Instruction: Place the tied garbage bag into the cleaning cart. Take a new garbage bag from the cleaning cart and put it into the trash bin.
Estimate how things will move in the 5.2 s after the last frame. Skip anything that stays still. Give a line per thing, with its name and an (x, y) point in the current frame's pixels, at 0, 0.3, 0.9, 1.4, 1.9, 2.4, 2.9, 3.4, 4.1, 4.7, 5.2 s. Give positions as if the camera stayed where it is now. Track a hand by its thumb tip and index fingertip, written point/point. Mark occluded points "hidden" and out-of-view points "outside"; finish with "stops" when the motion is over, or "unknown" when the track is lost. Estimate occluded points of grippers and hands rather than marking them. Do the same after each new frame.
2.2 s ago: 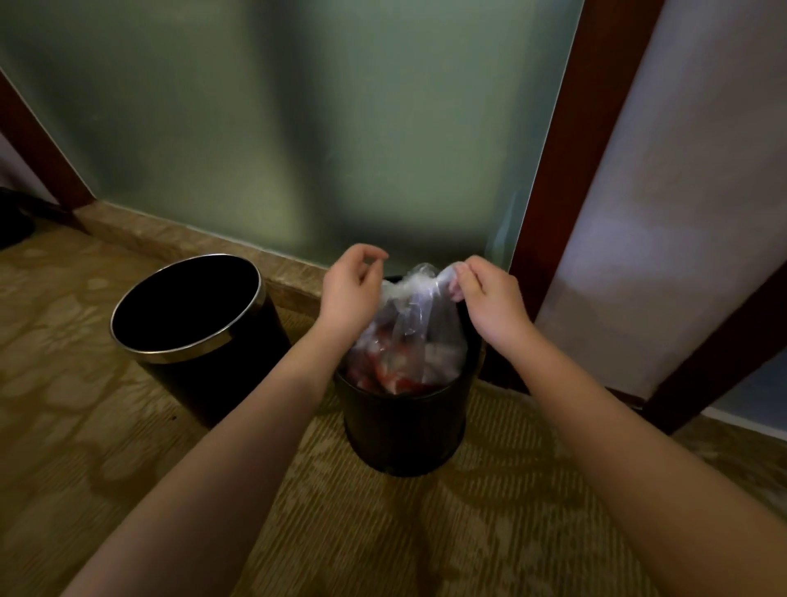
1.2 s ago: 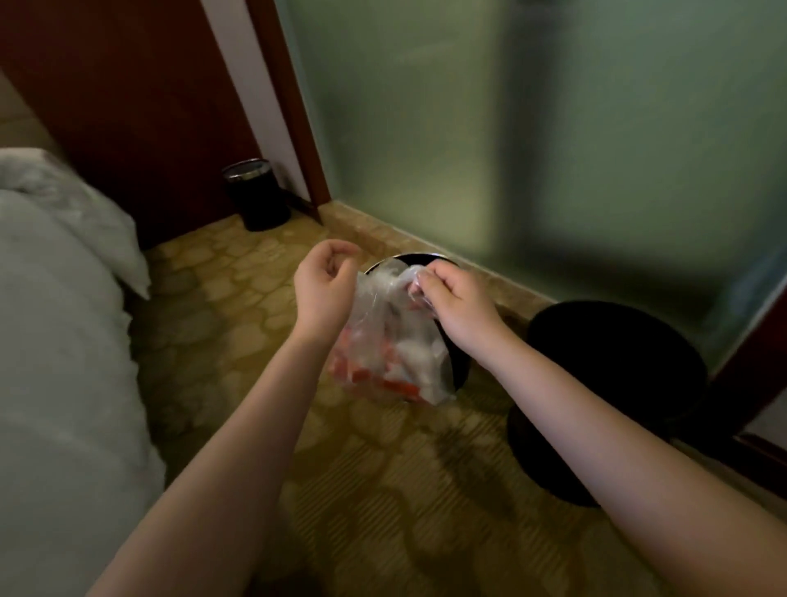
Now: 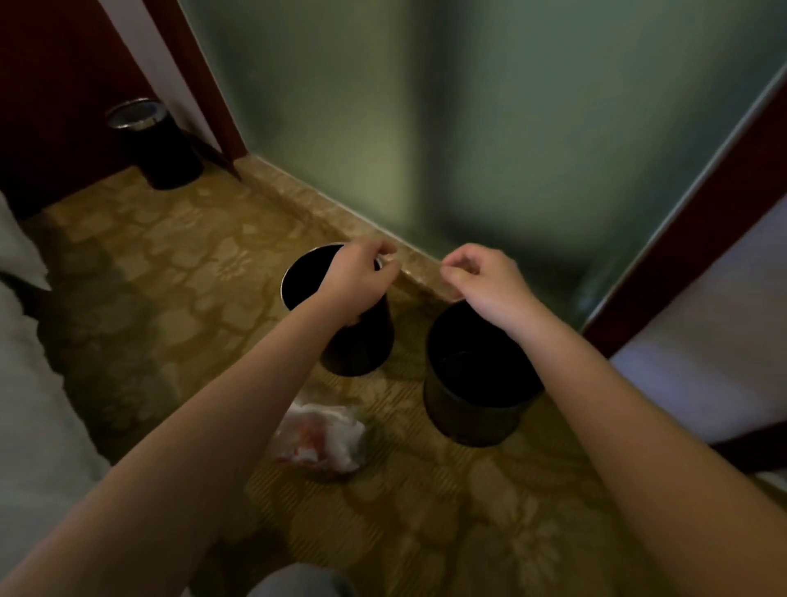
empty clear garbage bag: hidden hidden hidden hidden hidden hidden hidden hidden hidden (512, 202) (485, 286)
left hand: (397, 254)/(393, 244) outside/(507, 8) unknown
right hand: (439, 268)/(435, 271) (622, 29)/outside unknown

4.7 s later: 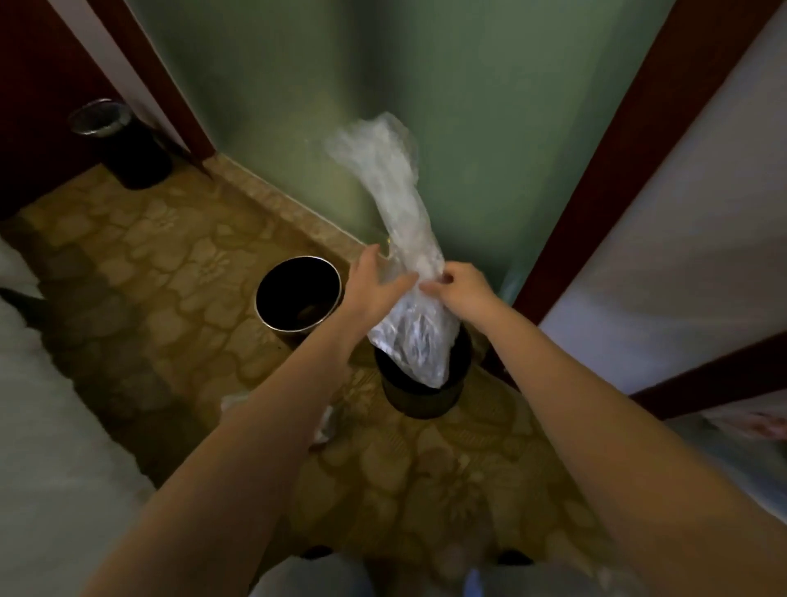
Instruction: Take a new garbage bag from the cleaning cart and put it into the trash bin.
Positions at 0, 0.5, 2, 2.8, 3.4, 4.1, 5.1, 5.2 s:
empty clear garbage bag: (412, 259) (417, 299) (427, 327) (427, 339) (433, 338) (438, 346) (426, 329) (423, 329)
left hand: (416, 273)/(380, 247) (422, 310)/(410, 301) (408, 314)/(397, 311) (399, 308)/(395, 315) (394, 304)/(375, 307) (418, 313)/(416, 321) (418, 348)/(416, 320) (436, 353)/(433, 321)
right hand: (419, 285)/(429, 291) (420, 314)/(427, 315) (453, 306)/(462, 309) (440, 305)/(444, 266) (462, 312)/(460, 316) (432, 325)/(442, 331) (470, 308)/(470, 317) (465, 303)/(464, 312)

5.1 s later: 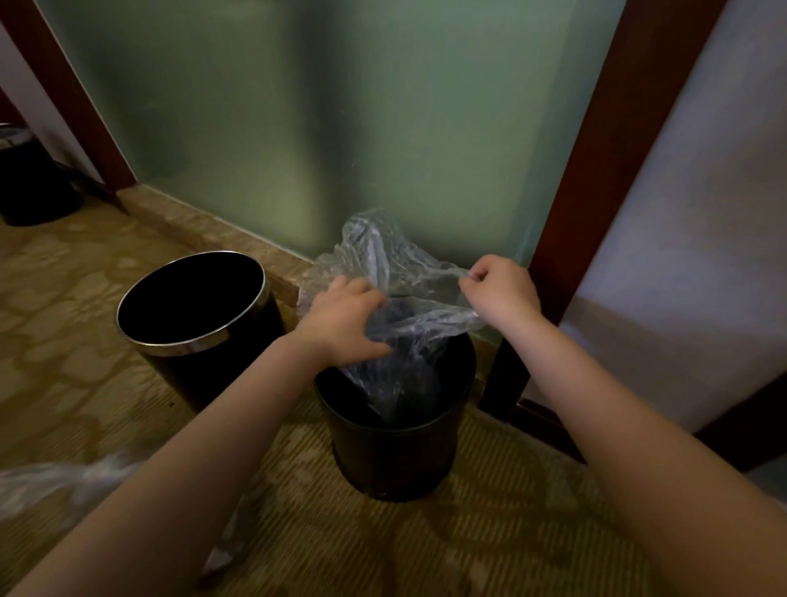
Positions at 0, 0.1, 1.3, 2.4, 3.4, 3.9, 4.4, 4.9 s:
empty clear garbage bag: (400, 314) (395, 309) (397, 331) (396, 360) (391, 345) (391, 361) (397, 377) (397, 375)
left hand: (388, 346)/(382, 304) (420, 347)/(410, 299) (366, 400)/(358, 397) (384, 446)/(375, 411) (374, 316)/(367, 292) (356, 333)/(334, 323) (347, 360)/(318, 344) (386, 446)/(363, 446)
right hand: (467, 275)/(469, 286) (459, 265)/(460, 276) (438, 388)/(441, 390) (436, 445)/(437, 417) (393, 304)/(393, 258) (410, 322)/(421, 310) (436, 349)/(458, 319) (427, 435)/(437, 436)

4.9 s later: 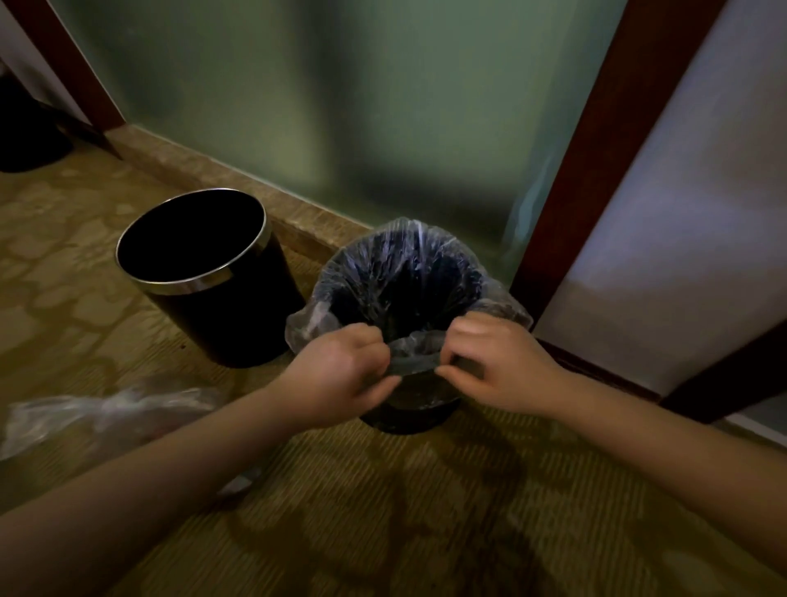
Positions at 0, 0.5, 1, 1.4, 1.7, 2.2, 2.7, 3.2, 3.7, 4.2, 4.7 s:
left hand: (395, 376)/(372, 377) (397, 381)/(388, 343) (370, 321)/(352, 319) (341, 262)/(321, 279) (353, 288)/(344, 296) (354, 288)/(348, 237) (398, 340)/(376, 357) (382, 314)/(365, 322) (361, 244)/(355, 241) (355, 270)/(339, 270) (343, 271)/(356, 287)
right hand: (437, 366)/(447, 368) (435, 378)/(437, 356) (415, 363)/(414, 327) (316, 340)/(338, 325) (364, 364)/(369, 352) (436, 387)/(450, 372) (435, 324)/(457, 341) (394, 342)/(411, 358) (420, 261)/(415, 248) (431, 264)/(443, 242) (413, 286)/(408, 245)

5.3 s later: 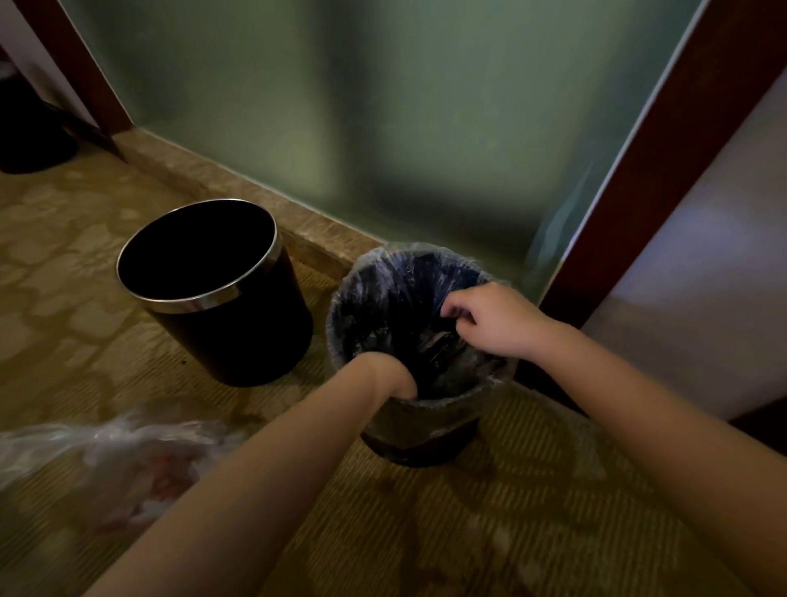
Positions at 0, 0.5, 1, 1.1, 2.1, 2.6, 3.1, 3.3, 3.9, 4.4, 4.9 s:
empty clear garbage bag: (421, 335) (422, 333) (428, 332) (426, 333) (429, 312) stops
black bin sleeve with chrome rim: (214, 287) (214, 287) (214, 287) (214, 287) (214, 287) (212, 283) (205, 286) (204, 284) (148, 34) (395, 119) (427, 203)
left hand: (407, 405)/(395, 406) (393, 331)/(386, 342) (402, 306)/(390, 317) (408, 342)/(387, 354) (201, 256)/(184, 240) (153, 274)/(119, 248) (141, 308)/(95, 260) (134, 317)/(90, 269) outside outside (299, 137)/(312, 74)
right hand: (460, 319)/(438, 314) (428, 360)/(422, 351) (399, 411)/(407, 406) (422, 424)/(441, 410) (288, 258)/(288, 242) (244, 255)/(275, 224) (257, 287)/(276, 226) (252, 290)/(275, 225) (267, 51)/outside (566, 18)/outside (574, 118)/(557, 102)

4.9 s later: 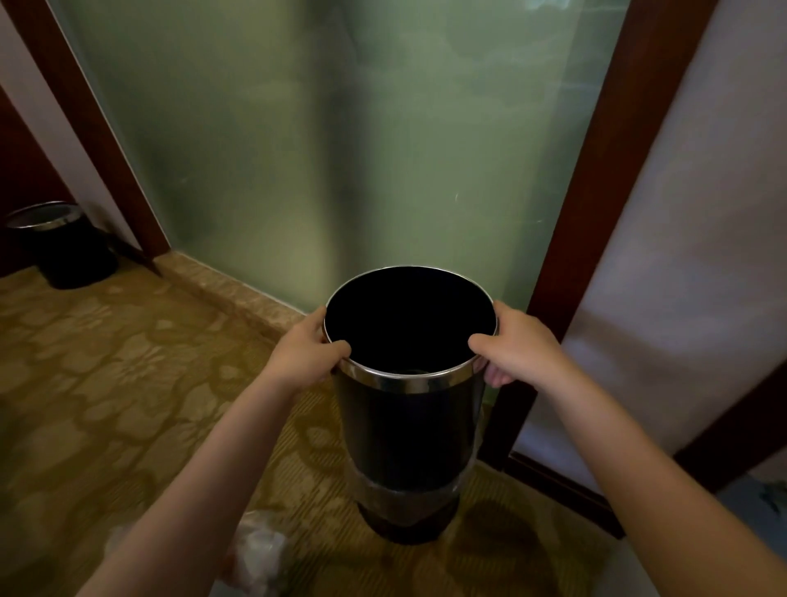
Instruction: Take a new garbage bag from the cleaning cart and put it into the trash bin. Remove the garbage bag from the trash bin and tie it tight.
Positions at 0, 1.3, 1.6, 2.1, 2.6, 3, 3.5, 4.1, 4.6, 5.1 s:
clear garbage bag with red and white trash: (250, 554) (250, 554) (250, 554) (250, 554) (207, 563) (193, 573) (161, 438) outside hidden hidden
black bin sleeve with chrome rim: (409, 369) (410, 441) (410, 441) (415, 450) stops
left hand: (345, 352)/(350, 318) (363, 451)/(349, 404) (365, 447)/(338, 405) (292, 424)/(282, 414) (176, 576)/(166, 521) (172, 545)/(164, 551) (142, 391)/(134, 388) outside unknown
right hand: (476, 342)/(471, 325) (451, 453)/(477, 406) (452, 448)/(475, 409) (334, 441)/(331, 427) (201, 548)/(208, 502) (191, 553)/(202, 525) (167, 396)/(191, 377) outside unknown

